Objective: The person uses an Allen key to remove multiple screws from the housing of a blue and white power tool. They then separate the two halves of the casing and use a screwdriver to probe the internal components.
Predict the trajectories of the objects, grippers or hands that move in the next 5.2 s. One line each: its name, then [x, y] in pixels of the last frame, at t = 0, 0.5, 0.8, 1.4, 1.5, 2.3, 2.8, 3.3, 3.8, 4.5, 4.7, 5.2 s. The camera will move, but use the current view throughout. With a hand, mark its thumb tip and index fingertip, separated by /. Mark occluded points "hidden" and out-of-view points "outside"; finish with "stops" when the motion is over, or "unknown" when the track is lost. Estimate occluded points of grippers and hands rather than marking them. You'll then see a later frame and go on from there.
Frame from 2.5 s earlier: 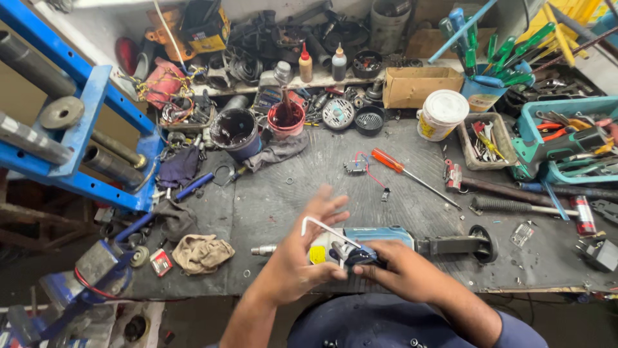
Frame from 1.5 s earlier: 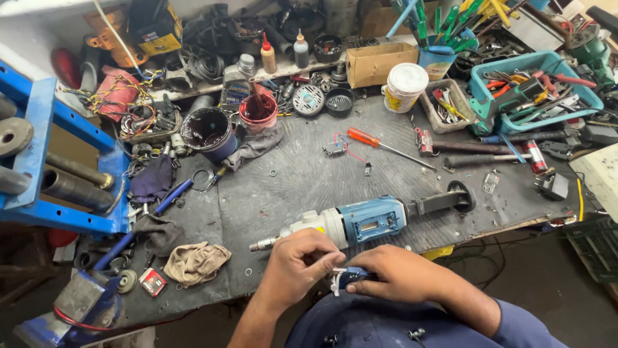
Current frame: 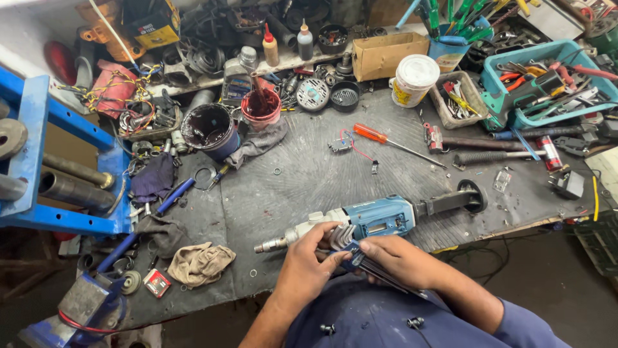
Allen key set in blue holder: [355, 255] [351, 249] [350, 256] [371, 116] [377, 52] outside outside outside stops
thin silver Allen key: hidden hidden [253, 227] [325, 230] [325, 230] hidden hidden [320, 239] [323, 241] [326, 243] [327, 244] [321, 239]
red spray can with yellow band: hidden hidden hidden outside outside outside outside outside outside [407, 47] [406, 45] outside
left hand: [350, 256]/[338, 225] [328, 234]/[332, 214] [254, 199]/[258, 186] [305, 202]/[306, 193] [304, 198]/[303, 190] [312, 201]/[310, 195] [311, 208]/[312, 203] [313, 210]/[315, 203] [314, 211]/[315, 204] [312, 210]/[313, 201] stops
right hand: [362, 245]/[355, 263] [351, 260]/[352, 262] [361, 248]/[356, 271] [388, 148]/[385, 121] [386, 117]/[391, 100] outside unknown

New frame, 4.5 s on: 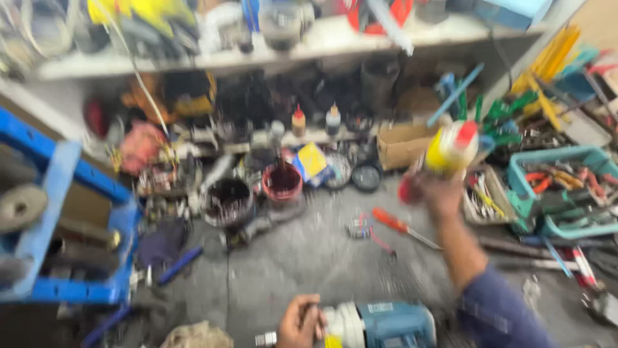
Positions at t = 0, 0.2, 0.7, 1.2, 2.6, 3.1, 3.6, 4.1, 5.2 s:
thin silver Allen key: [333, 339] [334, 340] [329, 335] [338, 342] [351, 334] [336, 345] [400, 304] [376, 285] [369, 286]
red spray can with yellow band: [441, 159] [439, 152] [428, 97] [418, 40] [418, 40] hidden hidden hidden hidden
left hand: [322, 296]/[323, 285] [319, 296]/[323, 285] [319, 297]/[322, 286] [319, 306]/[322, 295] [328, 314]/[326, 302] [320, 311]/[325, 299] [361, 301]/[361, 302] [374, 318]/[368, 309] [371, 320]/[364, 316]

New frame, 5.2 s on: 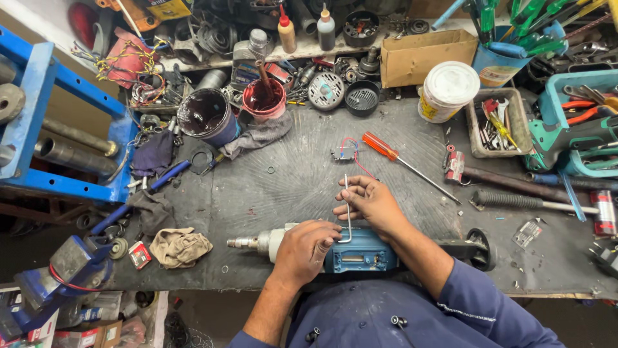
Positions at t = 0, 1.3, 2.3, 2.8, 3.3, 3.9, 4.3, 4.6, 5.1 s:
thin silver Allen key: [348, 211] [351, 217] [364, 283] [365, 234] [352, 238] [359, 237] [388, 239] stops
blue and white power tool: [355, 250] [350, 250] [362, 243] [360, 242] [352, 246] [355, 249] [372, 249] stops
left hand: [335, 238]/[336, 237] [327, 276]/[333, 223] [333, 270]/[343, 221] [345, 276]/[343, 215] [337, 275]/[336, 221] [351, 252]/[350, 230] [376, 244]/[368, 240] [377, 244]/[371, 240] [375, 244]/[374, 234]
right hand: [344, 194]/[340, 184] [353, 175]/[342, 182] [378, 289]/[360, 277] [380, 248]/[377, 237] [367, 247]/[366, 241] [369, 235]/[376, 231] [406, 213]/[401, 212] [409, 235]/[412, 258] [410, 254]/[411, 233]

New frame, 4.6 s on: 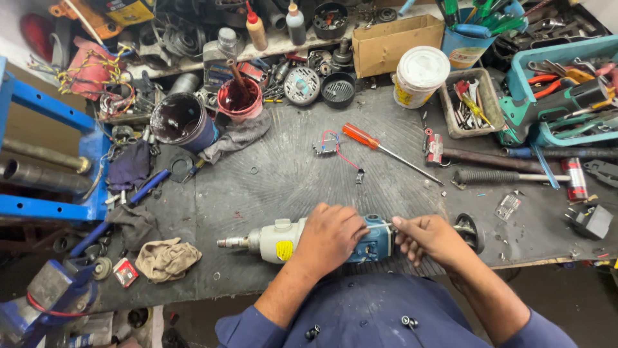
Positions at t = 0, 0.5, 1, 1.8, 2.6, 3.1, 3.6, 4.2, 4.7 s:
left hand: [367, 233]/[361, 229] [365, 233]/[363, 223] [370, 239]/[372, 225] [371, 233]/[374, 223] [378, 238]/[368, 226] stops
right hand: [397, 221]/[403, 243] [400, 239]/[399, 219] [411, 237]/[398, 228] [397, 226]/[395, 224] [388, 233]/[389, 229] [386, 232]/[387, 229] [382, 246]/[386, 232] [384, 235]/[385, 228] [382, 241]/[385, 216]

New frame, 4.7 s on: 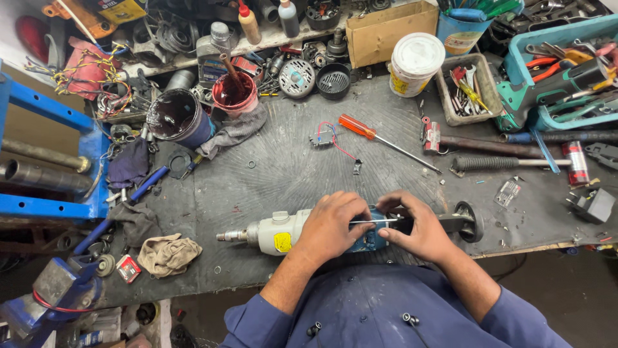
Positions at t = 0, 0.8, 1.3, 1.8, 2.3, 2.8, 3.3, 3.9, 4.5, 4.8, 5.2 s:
thin silver Allen key: [375, 221] [377, 223] [377, 217] [376, 218] [379, 218] [375, 218] [367, 222] [361, 224] [370, 223] stops
blue and white power tool: [365, 233] [364, 234] [365, 234] [365, 234] [364, 232] [364, 233] [355, 232] [354, 225] [361, 221] [365, 217] [363, 224]
left hand: [371, 227]/[364, 219] [372, 227]/[364, 220] [371, 225]/[365, 216] [368, 226]/[363, 217] [369, 227]/[361, 220] [368, 229]/[365, 212] [358, 229]/[354, 217] [355, 227]/[347, 216] [365, 219]/[356, 212] [368, 208]/[365, 205] [364, 223]/[362, 210]
right hand: [381, 231]/[383, 206] [379, 220]/[382, 216] [380, 221]/[382, 216] [375, 224]/[381, 217] [381, 236]/[401, 183] [397, 227]/[375, 188] [401, 238]/[377, 181] [392, 244]/[384, 177] [381, 235]/[377, 178] [355, 219]/[368, 174] [384, 232]/[382, 174]

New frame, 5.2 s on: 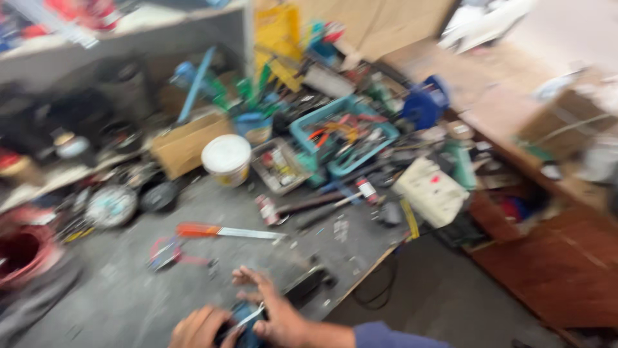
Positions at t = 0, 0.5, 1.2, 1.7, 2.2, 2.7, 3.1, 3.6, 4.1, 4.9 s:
thin silver Allen key: [249, 317] [251, 316] [248, 314] [237, 322] [254, 282] [262, 265] [260, 265] [263, 263] [258, 271] [242, 282]
blue and white power tool: [243, 324] [243, 334] [233, 343] [226, 346] [232, 340] [240, 329] [240, 329] [241, 326] [235, 332] [238, 345]
long dark housing screw: hidden hidden hidden hidden [206, 326] [228, 324] [208, 304] [182, 278] [159, 297] [159, 297]
left hand: [245, 322]/[236, 310] [248, 329]/[235, 322] [244, 325]/[231, 313] outside [218, 331]/[211, 327] [225, 334]/[219, 323] [229, 326]/[223, 325] [183, 279]/[165, 266] outside/[177, 334] outside
right hand: [256, 326]/[240, 264] [283, 314]/[258, 259] [251, 308]/[249, 310] [248, 315]/[253, 316] [270, 273]/[266, 280] [280, 256]/[272, 267] [279, 256]/[273, 265] [283, 256]/[275, 265] [277, 262]/[273, 270] [259, 277]/[259, 280]

